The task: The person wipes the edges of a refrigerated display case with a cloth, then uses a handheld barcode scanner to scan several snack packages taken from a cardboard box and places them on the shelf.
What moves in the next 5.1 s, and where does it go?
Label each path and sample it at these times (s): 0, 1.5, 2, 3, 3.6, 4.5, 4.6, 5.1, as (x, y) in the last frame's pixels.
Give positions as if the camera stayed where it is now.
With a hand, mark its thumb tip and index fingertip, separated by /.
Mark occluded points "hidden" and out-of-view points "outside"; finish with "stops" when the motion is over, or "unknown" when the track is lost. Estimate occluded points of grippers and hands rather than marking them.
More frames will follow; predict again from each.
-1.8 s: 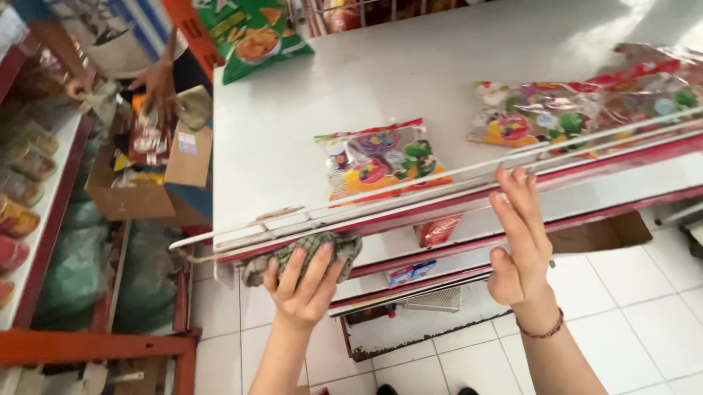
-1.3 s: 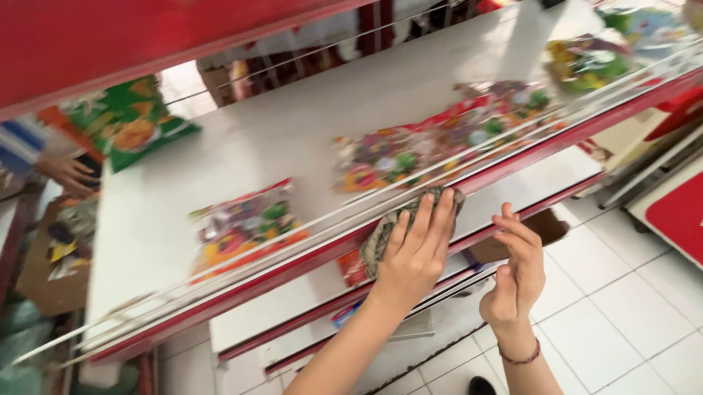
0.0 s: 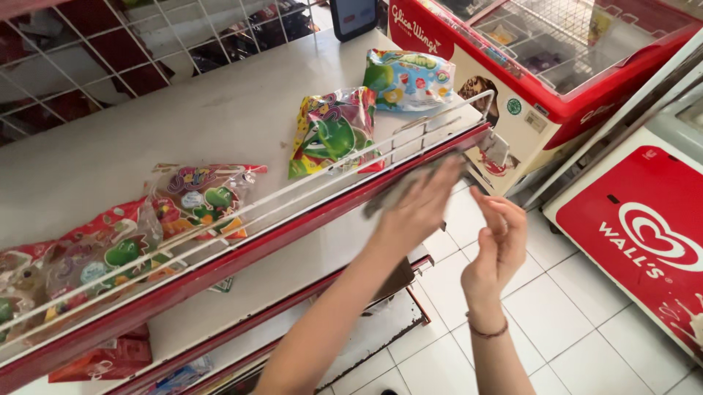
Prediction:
green checked cloth: (412, 184) (108, 354) outside outside outside (277, 298) (317, 275) (476, 189)
left hand: (436, 189)/(453, 158) (146, 347)/(141, 337) outside outside outside (316, 304)/(315, 272) (351, 282)/(353, 251) (514, 186)/(514, 170)
right hand: (486, 228)/(491, 205) (190, 361)/(186, 347) outside outside outside (382, 338)/(387, 331) (411, 327)/(416, 322) (519, 283)/(529, 279)

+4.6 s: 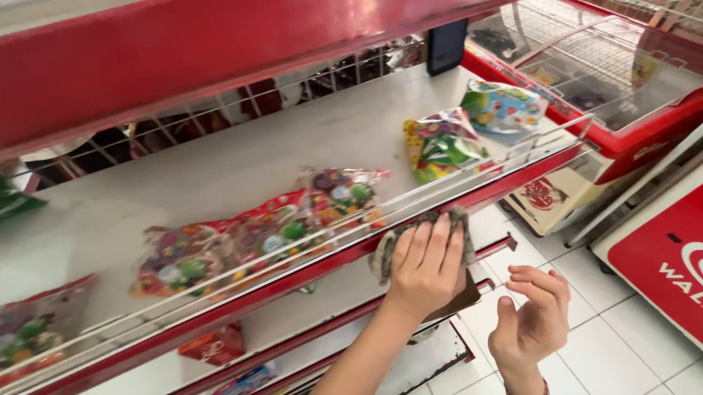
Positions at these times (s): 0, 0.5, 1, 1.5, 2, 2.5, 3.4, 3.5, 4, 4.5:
green checked cloth: (423, 244) (549, 177) (553, 194) (519, 179) (426, 224) (202, 346) outside outside outside outside
left hand: (454, 249)/(455, 221) (585, 173)/(584, 160) (590, 212)/(602, 203) (537, 184)/(557, 152) (452, 231)/(459, 204) (239, 340)/(240, 328) outside outside outside outside
right hand: (504, 291)/(511, 283) (596, 258)/(607, 253) (611, 258)/(617, 253) (576, 247)/(579, 237) (486, 256)/(481, 247) (279, 368)/(269, 363) outside (16, 376)/outside outside outside

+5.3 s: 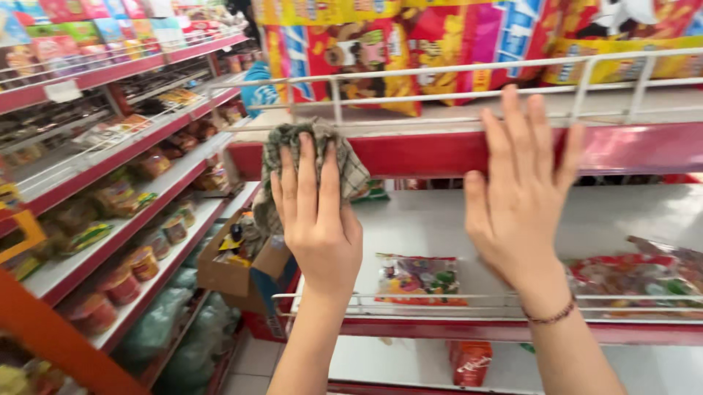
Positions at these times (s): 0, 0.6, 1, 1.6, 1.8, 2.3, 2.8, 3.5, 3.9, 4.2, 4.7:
green checked cloth: (311, 170) (676, 142) outside outside outside outside outside outside outside outside (388, 167)
left hand: (332, 194)/(335, 149) outside outside outside outside outside outside outside outside outside (409, 172)/(426, 146)
right hand: (473, 169)/(487, 108) outside outside outside outside outside outside outside outside outside (548, 190)/(541, 143)

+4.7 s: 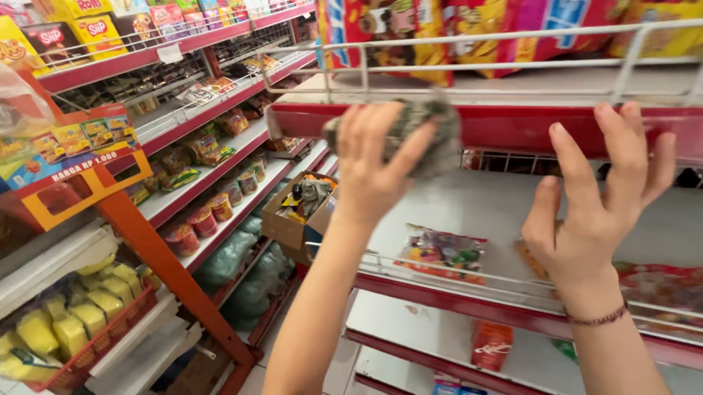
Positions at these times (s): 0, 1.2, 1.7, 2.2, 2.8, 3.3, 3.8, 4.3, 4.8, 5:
green checked cloth: (398, 137) (419, 133) (348, 130) (317, 135) (666, 146) outside outside outside (467, 127) (361, 120)
left hand: (419, 144)/(431, 119) (435, 152)/(455, 124) (380, 134)/(371, 96) (342, 158)/(331, 116) outside outside outside outside (494, 152)/(493, 105) (390, 141)/(371, 103)
right hand: (555, 175)/(552, 126) (476, 139)/(506, 72) (487, 139)/(516, 76) (490, 137)/(514, 79) outside outside unknown

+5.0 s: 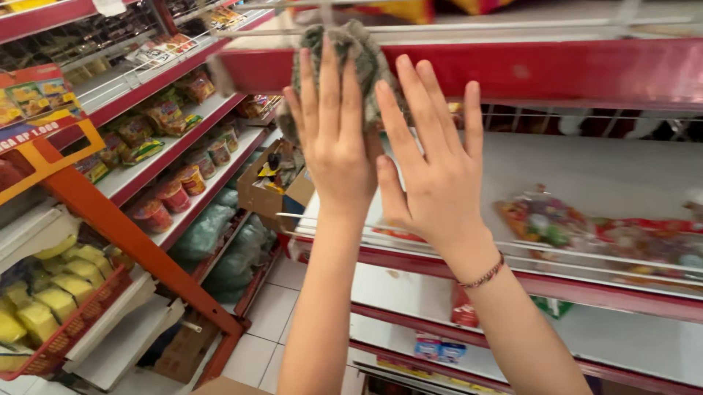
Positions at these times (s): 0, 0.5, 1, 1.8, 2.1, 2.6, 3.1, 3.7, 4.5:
green checked cloth: (338, 79) (289, 221) (368, 334) (389, 324) (456, 334) (557, 373) outside outside outside
left hand: (370, 103)/(348, 59) (288, 245)/(276, 215) (374, 348)/(381, 335) (401, 340)/(418, 334) (457, 354)/(483, 344) outside/(597, 382) outside outside outside
right hand: (386, 152)/(382, 84) (382, 246)/(388, 207) (434, 364)/(432, 342) (451, 383)/(452, 359) (497, 392)/(500, 367) outside outside outside outside

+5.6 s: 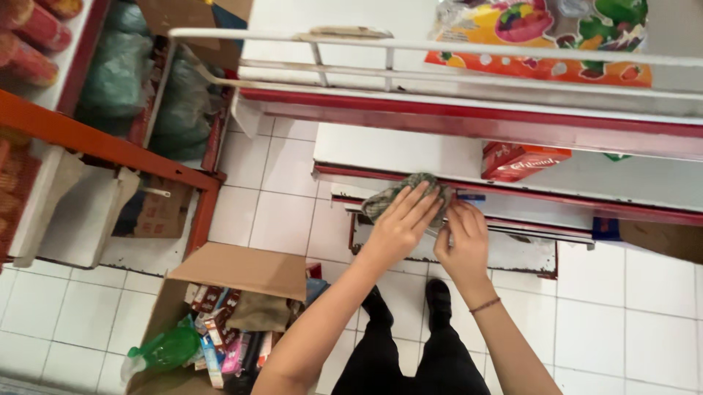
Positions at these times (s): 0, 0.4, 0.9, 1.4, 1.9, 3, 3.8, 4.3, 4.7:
green checked cloth: (406, 199) (379, 204) (397, 204) (581, 232) outside outside (616, 278) (369, 307) (292, 301)
left hand: (421, 223)/(434, 204) (394, 219)/(402, 192) (411, 218)/(421, 193) (600, 254)/(619, 227) outside outside (687, 362)/(645, 304) (365, 358)/(360, 348) (292, 347)/(267, 340)
right hand: (447, 228)/(446, 208) (457, 227)/(453, 202) (462, 227)/(458, 202) (677, 247)/outside outside outside (623, 292)/(619, 267) (371, 314)/(366, 298) (291, 309)/(294, 290)

